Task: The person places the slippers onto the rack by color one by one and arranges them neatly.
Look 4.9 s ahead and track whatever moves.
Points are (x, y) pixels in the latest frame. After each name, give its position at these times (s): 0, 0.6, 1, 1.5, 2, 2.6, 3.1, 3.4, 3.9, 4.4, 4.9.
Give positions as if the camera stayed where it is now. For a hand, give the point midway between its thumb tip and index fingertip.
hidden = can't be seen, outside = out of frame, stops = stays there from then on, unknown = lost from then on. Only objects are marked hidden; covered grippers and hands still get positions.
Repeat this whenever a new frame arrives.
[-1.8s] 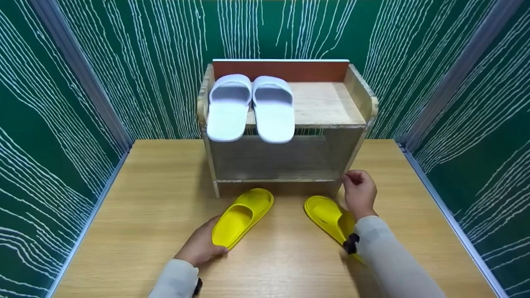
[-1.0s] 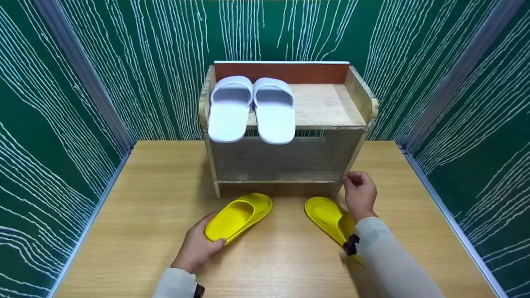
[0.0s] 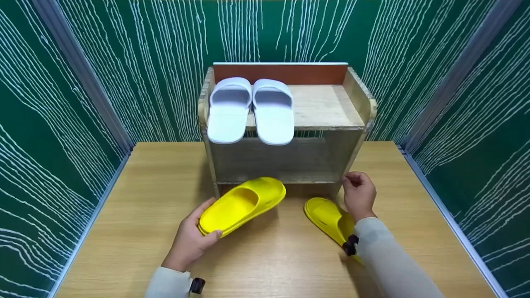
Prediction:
yellow slipper: (243, 206) (236, 189) (233, 187) (234, 183) (235, 177) (235, 174) (235, 175) (235, 173) (235, 166) stops
left hand: (229, 213) (227, 202) (232, 202) (237, 199) (240, 193) (241, 190) (239, 199) (241, 196) (242, 188) (242, 186) (220, 178)

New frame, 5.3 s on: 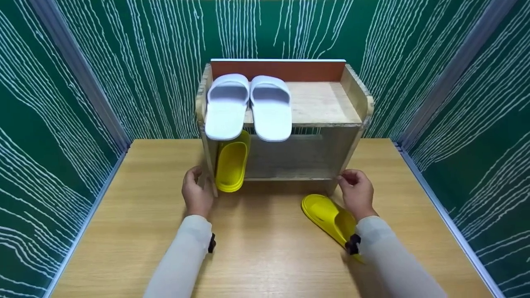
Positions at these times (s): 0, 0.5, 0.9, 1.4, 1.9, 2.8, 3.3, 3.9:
right hand: (351, 173) (361, 185) (378, 202) (379, 219) (370, 234) (369, 242) (371, 240) (365, 236)

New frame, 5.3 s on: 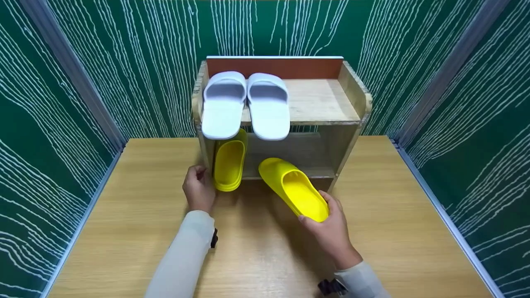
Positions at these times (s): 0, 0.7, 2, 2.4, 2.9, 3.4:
yellow slipper: (294, 190) (281, 180) (269, 168) (269, 169) (267, 166) (266, 163)
right hand: (320, 202) (303, 193) (285, 184) (291, 192) (288, 189) (285, 185)

